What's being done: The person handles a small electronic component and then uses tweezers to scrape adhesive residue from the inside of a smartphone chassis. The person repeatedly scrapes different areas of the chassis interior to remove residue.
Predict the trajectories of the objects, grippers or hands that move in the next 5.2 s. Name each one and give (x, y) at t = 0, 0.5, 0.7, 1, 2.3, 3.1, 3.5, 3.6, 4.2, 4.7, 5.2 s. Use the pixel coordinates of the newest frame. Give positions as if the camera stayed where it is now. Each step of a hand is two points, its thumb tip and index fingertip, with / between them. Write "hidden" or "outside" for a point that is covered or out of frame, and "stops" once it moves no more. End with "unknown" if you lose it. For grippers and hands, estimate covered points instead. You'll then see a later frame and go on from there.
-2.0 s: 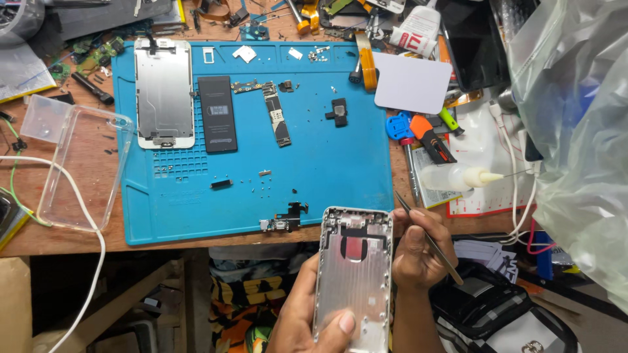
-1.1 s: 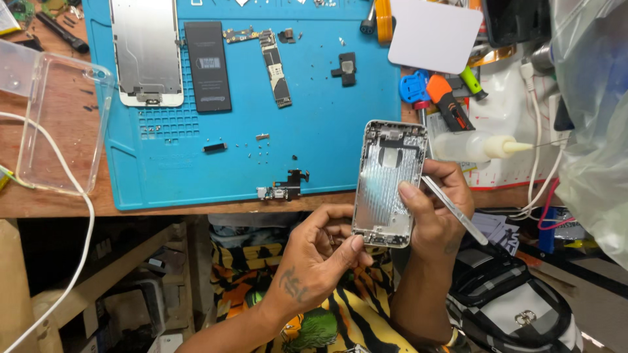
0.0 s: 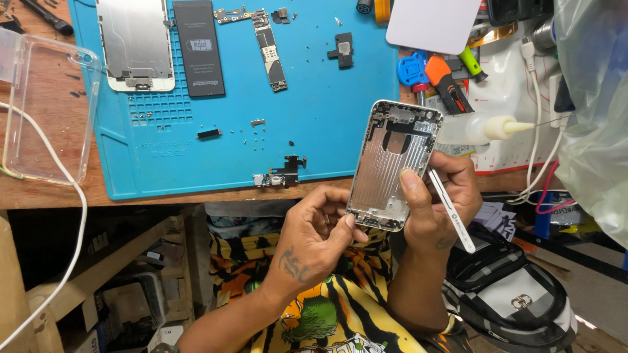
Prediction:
silver smartphone chassis: (394, 165) (406, 172) (404, 179) (395, 187) (406, 187) (399, 168) (398, 185) (379, 182) (196, 163) (196, 160) (193, 158)
metal tweezers: (452, 211) (444, 237) (438, 244) (430, 250) (439, 244) (460, 208) (462, 222) (465, 206) (405, 137) stops
left hand: (353, 217)/(360, 203) (350, 216)/(359, 207) (350, 215)/(354, 218) (347, 213)/(358, 217) (349, 223)/(349, 228) (353, 228)/(365, 226) (371, 223)/(379, 213) (352, 223)/(361, 214) (198, 210)/(206, 193) (195, 206)/(205, 195) (192, 202)/(203, 194)
right hand: (409, 176)/(430, 159) (420, 194)/(445, 182) (413, 200)/(445, 189) (403, 206)/(436, 194) (415, 203)/(445, 192) (417, 179)/(430, 162) (434, 198)/(437, 170) (443, 195)/(440, 166) (395, 156)/(412, 180) (392, 147)/(418, 172) (392, 153)/(417, 168)

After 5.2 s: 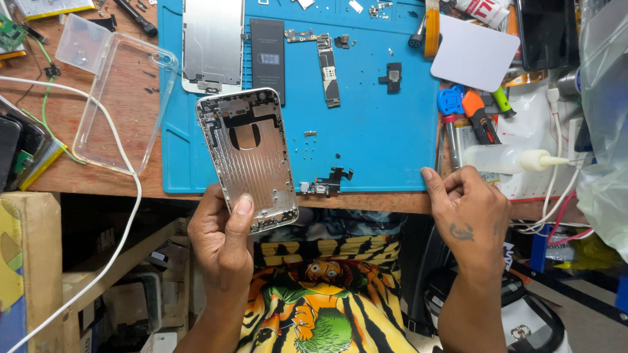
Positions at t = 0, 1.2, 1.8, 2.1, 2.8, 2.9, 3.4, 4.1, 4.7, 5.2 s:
silver smartphone chassis: (248, 160) (388, 172) (380, 170) (377, 171) (373, 159) (373, 158) (369, 149) stops
silver precision screwdriver with red cap: (453, 145) (453, 145) (453, 145) (453, 145) (453, 145) (453, 145) (453, 145) (452, 157) (459, 162) (450, 162)
left hand: (243, 201)/(251, 195) (395, 196)/(395, 195) (389, 225)/(386, 199) (379, 225)/(387, 222) (368, 218)/(387, 221) (370, 221)/(385, 220) (411, 309)/(437, 302) outside (462, 263)/(451, 210) (472, 245)/(460, 196)
right hand: (425, 174)/(446, 191) (414, 210)/(425, 191) (405, 216)/(422, 191) (398, 217)/(415, 190) (395, 213)/(402, 191) (394, 213)/(402, 192) (395, 208)/(406, 187) (449, 192)/(456, 195) (466, 192)/(482, 190) (482, 199)/(492, 189)

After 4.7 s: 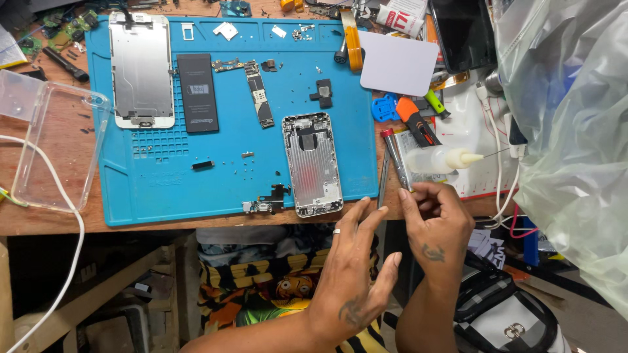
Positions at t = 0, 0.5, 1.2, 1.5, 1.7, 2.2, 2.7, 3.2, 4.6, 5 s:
clear squeeze bottle with needle tip: (442, 159) (442, 159) (464, 140) (451, 134) (362, 176) outside outside outside stops
left hand: (397, 258)/(381, 208) (404, 239)/(390, 194) (392, 246)/(384, 199) (385, 265)/(379, 217) (332, 239)/(312, 205) (178, 223)/(168, 215) (178, 206)/(173, 203) (180, 208)/(178, 206) unknown
right hand: (404, 188)/(418, 184) (416, 194)/(425, 183) (436, 150)/(478, 127) (420, 152)/(460, 117) (346, 192)/(375, 145) outside outside outside (418, 166)/(424, 158) (412, 170)/(419, 162)

